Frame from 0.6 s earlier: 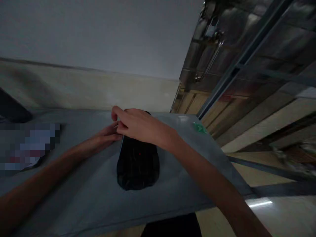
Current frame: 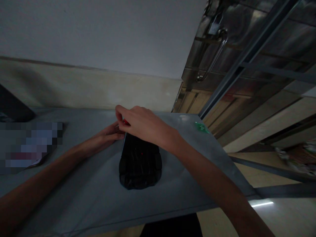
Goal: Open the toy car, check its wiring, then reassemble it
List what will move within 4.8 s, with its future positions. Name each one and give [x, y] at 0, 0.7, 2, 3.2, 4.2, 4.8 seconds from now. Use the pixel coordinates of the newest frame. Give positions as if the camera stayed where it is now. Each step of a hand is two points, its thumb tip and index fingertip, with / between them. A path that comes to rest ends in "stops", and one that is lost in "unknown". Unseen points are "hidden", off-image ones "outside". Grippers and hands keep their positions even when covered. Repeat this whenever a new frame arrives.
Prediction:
black toy car chassis: [141, 154] [143, 147] [143, 148] [142, 148] [175, 141] [175, 143]
small red-handled screwdriver: [124, 122] [159, 121] [159, 136] [159, 136] hidden hidden
left hand: [127, 136]/[130, 126] [127, 135]/[132, 121] [128, 136]/[132, 119] [132, 133]/[132, 118] [132, 131]/[130, 119] [131, 131]/[130, 118]
right hand: [121, 122]/[117, 121] [159, 109]/[158, 112] unknown

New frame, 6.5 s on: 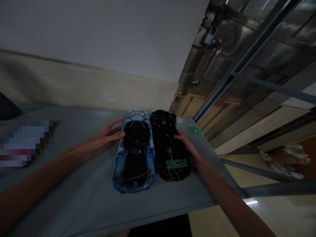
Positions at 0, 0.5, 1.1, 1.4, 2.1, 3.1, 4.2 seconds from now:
black toy car chassis: [169, 145] [169, 145] [169, 145] [169, 145] [170, 145] [177, 146] [140, 148]
blue toy car body shell: [135, 151] [135, 150] [135, 151] [134, 151] [135, 151] [138, 148] [127, 154]
right hand: [172, 135]/[166, 128] [172, 135]/[166, 129] [172, 136]/[167, 129] [172, 135]/[167, 128] [172, 135]/[167, 128] [184, 132]/[172, 136] [114, 137]/[135, 124]

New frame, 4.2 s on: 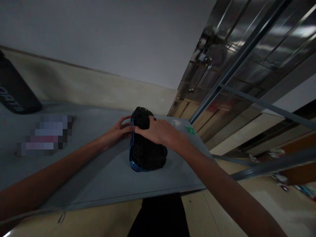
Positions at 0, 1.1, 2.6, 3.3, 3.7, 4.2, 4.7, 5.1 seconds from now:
right hand: [129, 129]/[142, 121] [158, 141]/[158, 143] [153, 133]/[155, 133] [176, 139]/[175, 140] [175, 140]/[174, 142] [150, 129]/[151, 132] [131, 129]/[133, 131] [131, 130]/[132, 131]

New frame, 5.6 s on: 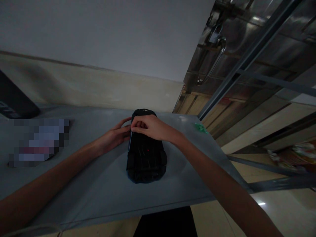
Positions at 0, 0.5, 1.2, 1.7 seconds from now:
small red-handled screwdriver: hidden [172, 135] [166, 120] [165, 121]
right hand: [129, 129]/[131, 130] [169, 126]/[169, 125] [168, 116]/[171, 112] [167, 118]/[169, 113]

